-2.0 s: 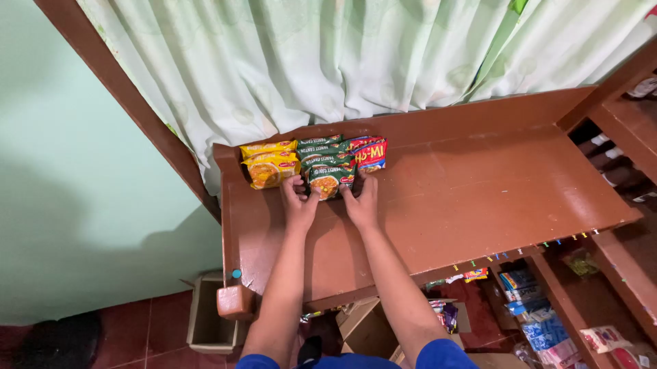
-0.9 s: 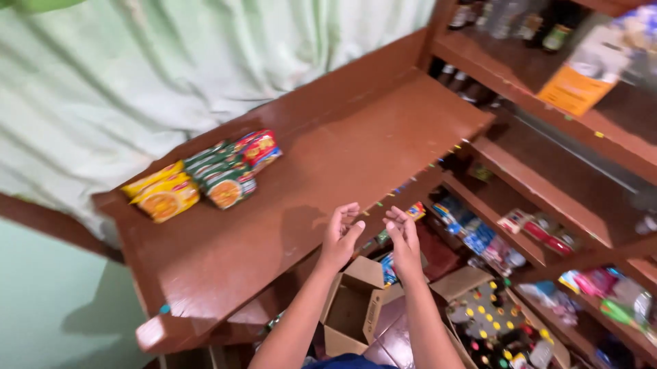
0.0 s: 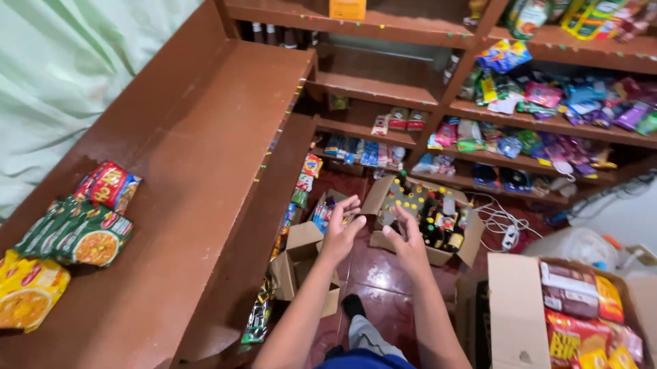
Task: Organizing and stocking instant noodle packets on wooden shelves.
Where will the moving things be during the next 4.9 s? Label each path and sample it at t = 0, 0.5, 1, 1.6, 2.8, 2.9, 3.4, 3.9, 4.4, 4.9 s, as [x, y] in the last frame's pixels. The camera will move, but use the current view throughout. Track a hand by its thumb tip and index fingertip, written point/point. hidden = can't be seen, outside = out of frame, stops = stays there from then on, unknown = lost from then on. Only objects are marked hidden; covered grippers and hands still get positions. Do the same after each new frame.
left hand: [363, 218]/[356, 197] [428, 271]/[424, 246] [573, 355]/[569, 334] outside outside outside outside outside outside outside
right hand: [387, 231]/[397, 207] [453, 289]/[466, 265] [599, 365]/[604, 347] outside outside outside outside outside outside outside

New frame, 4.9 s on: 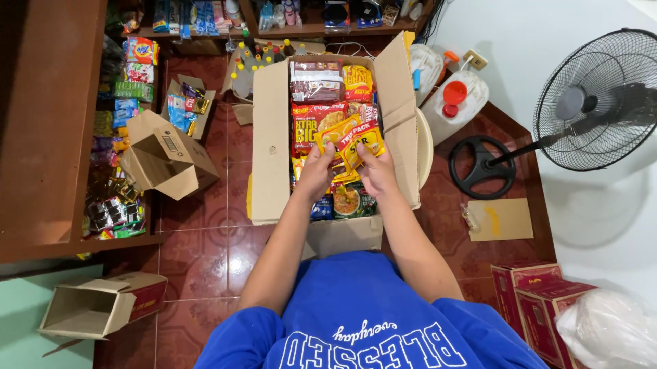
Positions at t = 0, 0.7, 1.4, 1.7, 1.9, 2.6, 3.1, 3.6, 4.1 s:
yellow Star twin pack sachet: [362, 147] [351, 157] [353, 150] [353, 151] [352, 157] [338, 152] [328, 146] [381, 139] [382, 141]
yellow Star twin pack sachet: [337, 136] [321, 166] hidden hidden hidden hidden hidden [343, 158] [350, 162]
left hand: [329, 143]/[337, 136] [324, 151]/[322, 141] [334, 143]/[335, 143] [333, 143]/[334, 138] [332, 144]/[333, 140] [324, 148]/[321, 139] [301, 144]/[300, 138] [341, 179]/[320, 152] [337, 166]/[326, 148]
right hand: [360, 144]/[364, 132] [352, 152]/[347, 139] [350, 144]/[355, 128] [350, 146]/[355, 132] [354, 144]/[356, 137] [345, 148]/[348, 141] [332, 150]/[336, 135] [388, 134]/[378, 125] [389, 137]/[386, 128]

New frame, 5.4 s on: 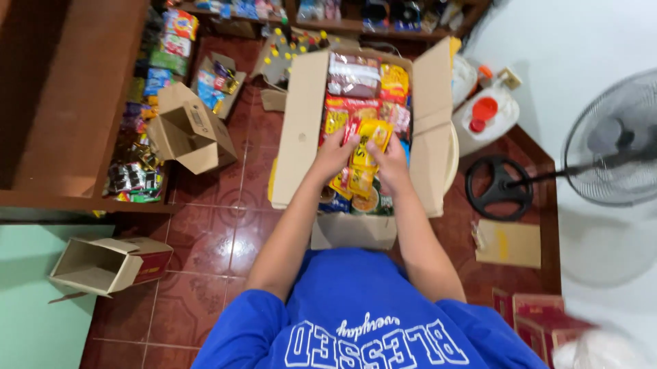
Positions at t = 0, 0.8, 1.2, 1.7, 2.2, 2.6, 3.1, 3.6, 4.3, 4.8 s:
yellow Star twin pack sachet: [370, 141] [152, 118] [103, 86] outside outside outside stops
yellow Star twin pack sachet: [354, 179] [192, 128] [102, 111] [86, 70] [56, 26] [50, 21] [23, 9] stops
left hand: [358, 137]/[360, 133] [192, 122]/[195, 116] [90, 102]/[100, 101] [78, 71]/[75, 64] [44, 26]/[49, 27] [35, 18]/[45, 19] [6, 5]/[18, 11] [5, 4]/[13, 9] [12, 14]/[15, 20] [9, 9]/[11, 15]
right hand: [369, 144]/[371, 130] [226, 122]/[239, 105] [192, 101]/[197, 86] [131, 33]/[131, 20] outside outside outside outside/[18, 4] outside/[13, 4] outside

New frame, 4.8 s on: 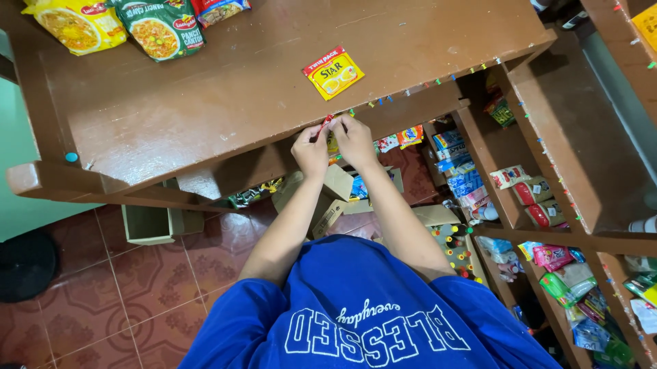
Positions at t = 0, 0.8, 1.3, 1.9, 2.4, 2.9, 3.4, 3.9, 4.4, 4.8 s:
left hand: [325, 125]/[322, 124] [328, 130]/[326, 125] [328, 138]/[331, 120] [329, 136]/[333, 120] [329, 139]/[334, 120] [330, 133]/[332, 125] [332, 137]/[338, 127] [338, 140]/[340, 128] [338, 135]/[341, 127] [331, 133]/[339, 128]
right hand: [335, 122]/[335, 124] [340, 123]/[335, 129] [341, 126]/[337, 132] [342, 127]/[338, 133] [342, 126]/[343, 131] [343, 129]/[339, 136] [344, 129]/[346, 132] [347, 132]/[348, 134] [347, 134]/[349, 136] [345, 132]/[340, 140]

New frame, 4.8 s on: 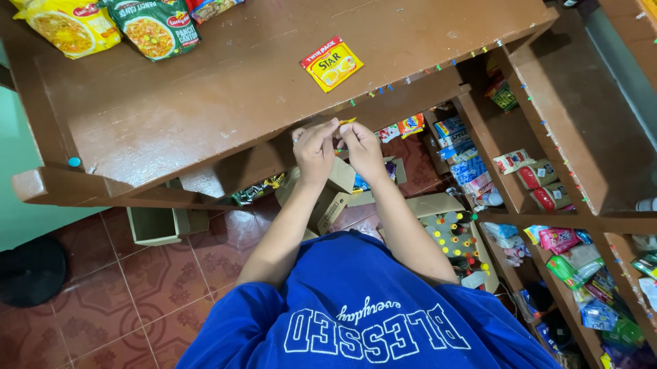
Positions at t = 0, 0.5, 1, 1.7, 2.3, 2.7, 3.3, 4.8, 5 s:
yellow Star twin pack sachet: [332, 64] [332, 64] [332, 64] [332, 64] [332, 64] [332, 64] [332, 64] [314, 83] [315, 88]
yellow Star twin pack sachet: [341, 130] [339, 131] [334, 137] [336, 108] [334, 107] [337, 112] stops
left hand: [329, 129]/[336, 124] [327, 133]/[337, 132] [330, 130]/[330, 123] [327, 123]/[327, 123] [328, 125]/[329, 125] [329, 130]/[328, 123] [329, 141]/[315, 144] [314, 115]/[305, 104] [297, 116]/[284, 120]
right hand: [343, 128]/[338, 137] [344, 130]/[343, 135] [343, 127]/[338, 135] [336, 112]/[333, 120] [336, 112]/[335, 119] [338, 112]/[334, 119] [356, 105]/[364, 116] [322, 108]/[316, 98] [318, 126]/[317, 106]

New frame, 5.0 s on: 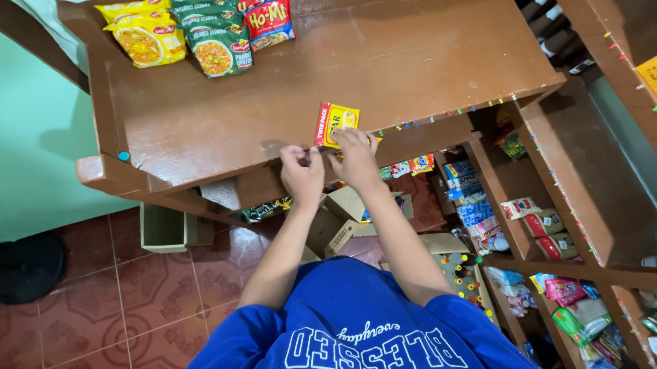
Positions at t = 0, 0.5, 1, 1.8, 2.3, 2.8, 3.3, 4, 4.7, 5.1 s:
yellow Star twin pack sachet: [338, 125] [337, 158] [347, 166] [345, 159] [347, 164] [352, 164] [351, 179] [357, 177] [354, 172] [350, 170]
left hand: [314, 147]/[301, 150] [325, 159]/[323, 156] [339, 158]/[338, 155] [347, 161]/[343, 157] [343, 157]/[341, 153] [347, 162]/[341, 162] [351, 163]/[349, 162] [349, 163]/[349, 161] [343, 158]/[341, 155] [342, 157]/[341, 153]
right hand: [332, 157]/[333, 139] [341, 182]/[334, 177] [369, 162]/[367, 162] [358, 137]/[354, 143] [359, 150]/[354, 157] [371, 150]/[369, 153] [368, 146]/[365, 149] [370, 143]/[372, 149] [366, 152]/[368, 153] [349, 160]/[356, 160]

